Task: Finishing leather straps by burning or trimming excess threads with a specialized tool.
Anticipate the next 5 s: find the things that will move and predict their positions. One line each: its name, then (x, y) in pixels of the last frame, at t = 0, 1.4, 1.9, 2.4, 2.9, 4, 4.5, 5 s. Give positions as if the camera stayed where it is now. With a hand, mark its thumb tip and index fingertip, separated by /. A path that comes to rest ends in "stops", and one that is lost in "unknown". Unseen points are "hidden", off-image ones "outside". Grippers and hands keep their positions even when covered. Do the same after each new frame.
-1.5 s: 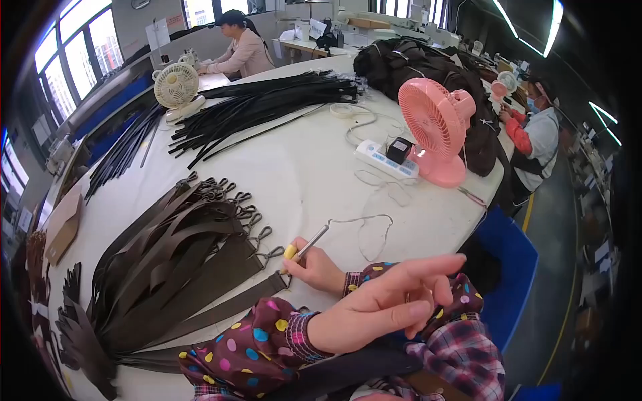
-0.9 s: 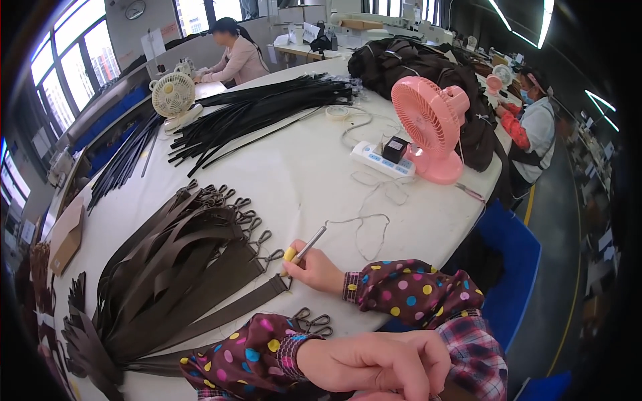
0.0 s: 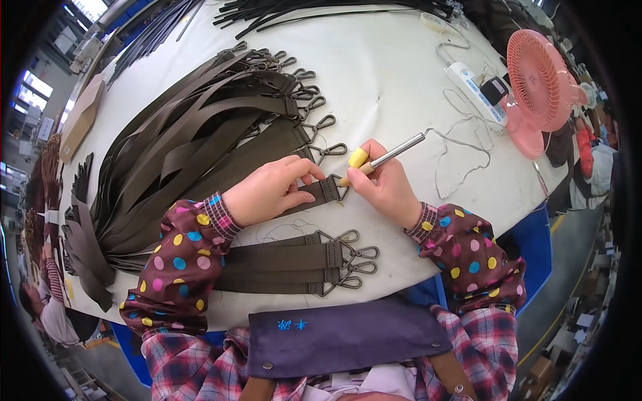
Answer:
brown strap with snap hook: (317, 193) (311, 203) (310, 203) (309, 210) (307, 210) (315, 210) (320, 208) (320, 208)
left hand: (310, 199)/(317, 179) (325, 191)/(322, 187) (322, 190)/(320, 184) (316, 189)/(310, 182) (319, 188)/(310, 181) (319, 200)/(316, 186) (318, 193)/(315, 186) (318, 191)/(316, 185)
right hand: (348, 171)/(355, 167) (341, 186)/(351, 176) (341, 185)/(351, 175) (338, 179)/(349, 170) (336, 181)/(347, 172) (342, 178)/(350, 171) (341, 177)/(350, 170) unknown

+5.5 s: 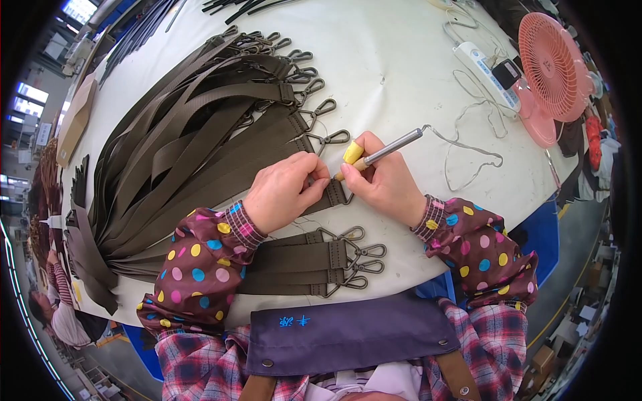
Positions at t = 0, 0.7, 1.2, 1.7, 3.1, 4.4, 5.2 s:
corded metal thread-burning pen: (385, 151) (395, 205) (362, 163) (371, 173) (374, 152) stops
brown strap with snap hook: (323, 202) (322, 230) (287, 275) stops
brown strap with snap hook: (251, 165) (251, 165) (296, 178) (306, 191) (314, 181) (275, 199) (273, 200)
left hand: (324, 185)/(318, 178) (338, 246)/(322, 213) (294, 192)/(284, 167) (319, 197)/(316, 181) (312, 192)/(306, 185) (309, 186)/(311, 178) (317, 184)/(316, 172)
right hand: (343, 168)/(353, 160) (371, 212)/(366, 195) (348, 161)/(344, 145) (357, 173)/(350, 160) (327, 169)/(341, 168) (324, 172)/(340, 170) (322, 176)/(340, 170)

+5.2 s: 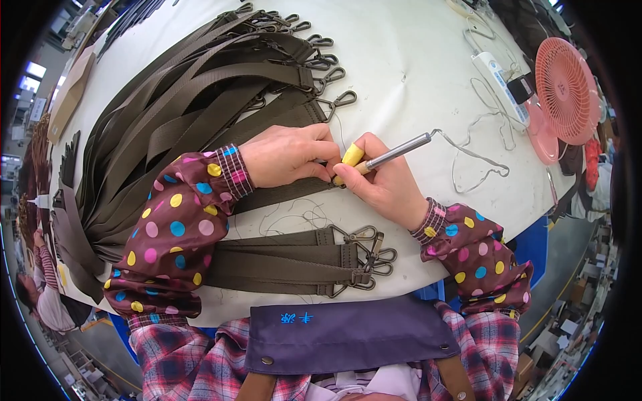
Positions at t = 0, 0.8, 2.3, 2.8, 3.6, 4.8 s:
corded metal thread-burning pen: (390, 155) (391, 141) (388, 141) (386, 143) (420, 145) (393, 162)
brown strap with snap hook: (286, 192) (308, 182) (320, 184) (316, 188) (318, 178) (323, 180)
left hand: (328, 178)/(328, 165) (321, 157)/(315, 149) (310, 173)/(307, 165) (312, 169)/(308, 164) (307, 185)/(296, 171) (311, 189)/(309, 180)
right hand: (337, 169)/(354, 165) (338, 149)/(355, 145) (336, 150)/(354, 148) (333, 154)/(352, 149) (365, 141)/(376, 142) (336, 176)/(354, 169)

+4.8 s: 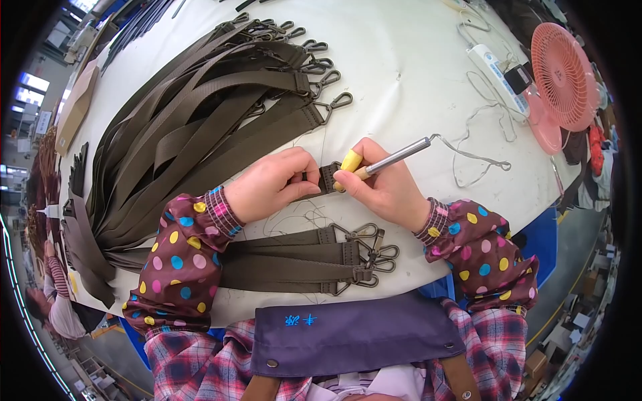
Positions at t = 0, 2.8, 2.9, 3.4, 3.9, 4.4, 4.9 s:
corded metal thread-burning pen: (390, 160) (384, 146) (384, 145) (383, 145) (406, 130) (394, 147) (390, 148)
left hand: (312, 191)/(309, 182) (318, 162)/(311, 162) (318, 162)/(311, 162) (318, 162)/(311, 161) (332, 166)/(326, 157) (323, 159)/(310, 157) (324, 159)/(313, 156)
right hand: (335, 176)/(353, 169) (334, 157)/(350, 153) (333, 157)/(351, 153) (333, 157)/(351, 151) (358, 142)/(367, 140) (340, 162)/(356, 153) (340, 162)/(356, 154)

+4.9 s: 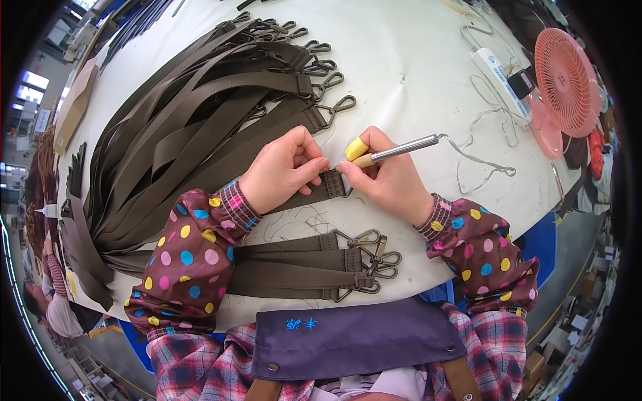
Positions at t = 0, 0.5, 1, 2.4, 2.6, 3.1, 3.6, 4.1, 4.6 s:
corded metal thread-burning pen: (393, 152) (392, 152) (392, 152) (391, 167) (390, 169) (411, 147) (395, 141) stops
brown strap with snap hook: (317, 191) (316, 192) (317, 191) (297, 235) stops
brown strap with snap hook: (251, 147) (251, 147) (251, 147) (322, 169) (322, 174) (339, 171) stops
left hand: (326, 163)/(315, 159) (327, 162)/(316, 160) (327, 161)/(316, 159) (312, 199)/(307, 167) (321, 199)/(316, 167) (330, 183)/(324, 177) stops
right hand: (342, 166)/(359, 158) (340, 168)/(359, 158) (341, 168)/(359, 158) (370, 167)/(366, 147) (370, 166)/(365, 150) (364, 153)/(356, 145) (353, 161)/(363, 153) (351, 164)/(364, 153) (350, 165)/(363, 153)

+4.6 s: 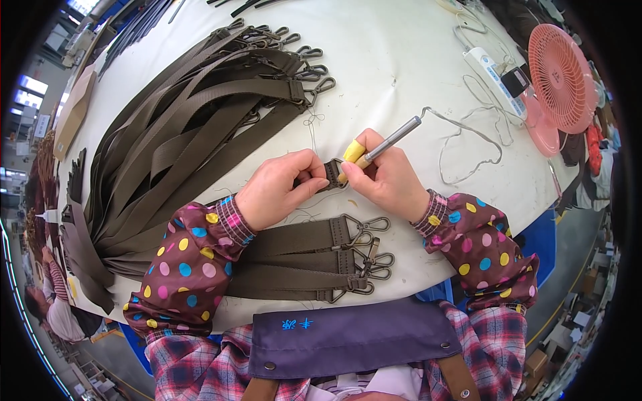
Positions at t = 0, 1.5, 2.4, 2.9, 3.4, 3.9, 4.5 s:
brown strap with snap hook: (330, 174) (293, 194) (307, 184) (307, 184) (307, 184) (296, 188) (299, 185)
right hand: (343, 169)/(355, 156) (340, 171)/(350, 161) (340, 153)/(352, 142) unknown

